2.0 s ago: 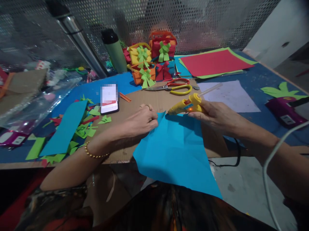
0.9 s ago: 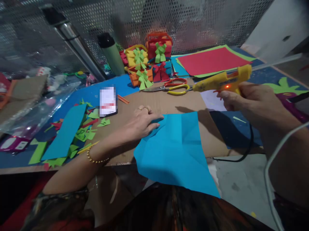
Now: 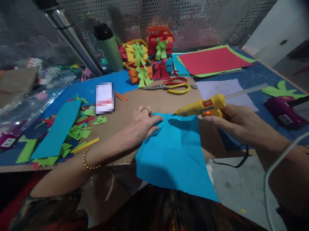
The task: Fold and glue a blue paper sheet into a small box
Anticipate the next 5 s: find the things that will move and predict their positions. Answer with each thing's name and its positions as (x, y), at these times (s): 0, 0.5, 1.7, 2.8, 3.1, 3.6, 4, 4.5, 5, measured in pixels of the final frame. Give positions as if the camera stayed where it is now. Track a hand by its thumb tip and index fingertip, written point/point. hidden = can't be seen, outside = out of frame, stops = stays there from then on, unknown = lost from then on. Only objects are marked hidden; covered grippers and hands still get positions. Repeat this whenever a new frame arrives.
yellow hot glue gun: (207, 107) (195, 106) (194, 106) (194, 108) (194, 110) (196, 111) (197, 112) (232, 98) (229, 113)
left hand: (158, 125)/(161, 122) (156, 123)/(153, 117) (155, 124)/(152, 117) (155, 123)/(152, 116) (154, 123)/(152, 117) (154, 122)/(152, 117) (155, 122)/(152, 117) (155, 122)/(152, 116) (155, 121)/(160, 111)
right hand: (204, 117)/(209, 120) (190, 116)/(203, 118) (189, 115)/(202, 117) (192, 118)/(203, 119) (191, 118)/(203, 120) (192, 119)/(205, 121) (192, 119)/(206, 122) (220, 108)/(230, 113) (241, 121)/(244, 108)

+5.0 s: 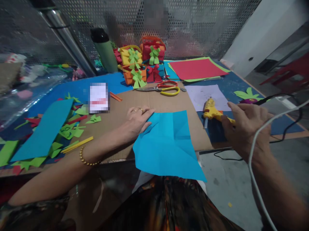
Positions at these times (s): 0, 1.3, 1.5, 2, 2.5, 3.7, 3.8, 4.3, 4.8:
creased blue paper sheet: (167, 146) (177, 151) (177, 151) (176, 152) (175, 151) (175, 152) (175, 151) (170, 150) (173, 152)
left hand: (149, 120)/(154, 111) (150, 127)/(152, 115) (150, 127)/(152, 115) (150, 127)/(152, 116) (151, 126)/(153, 115) (152, 124)/(157, 117) (152, 125)/(157, 118) (149, 125)/(157, 120) (151, 123)/(157, 121)
right hand: (221, 117)/(223, 107) (164, 121)/(168, 129) (164, 122)/(169, 131) (160, 125)/(167, 127) (160, 126)/(166, 129) (159, 126)/(165, 129) (162, 121)/(167, 127) (177, 129)/(172, 136) (178, 122)/(171, 127)

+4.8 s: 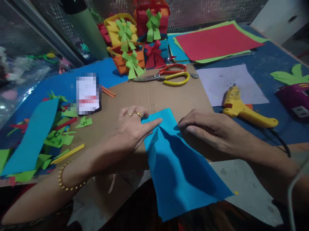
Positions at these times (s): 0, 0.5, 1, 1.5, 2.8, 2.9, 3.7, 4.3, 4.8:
creased blue paper sheet: (179, 167) (180, 170) (178, 163) (172, 153) (172, 152) (170, 161) (158, 172) (173, 163) (162, 167)
right hand: (186, 129)/(177, 133) (162, 130)/(167, 133) (166, 131)/(169, 129) (174, 130)/(180, 134) (173, 108)/(177, 114) (180, 99)/(183, 106) (212, 177)/(198, 182) (209, 157)/(189, 137) (215, 165)/(196, 149)

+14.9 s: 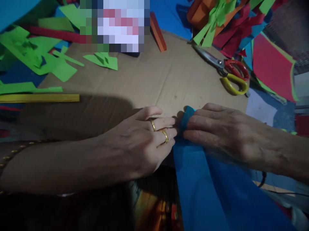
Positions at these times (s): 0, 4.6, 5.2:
creased blue paper sheet: (212, 183) (211, 146) (187, 164)
left hand: (171, 140)/(168, 151) (208, 117)/(197, 110) unknown

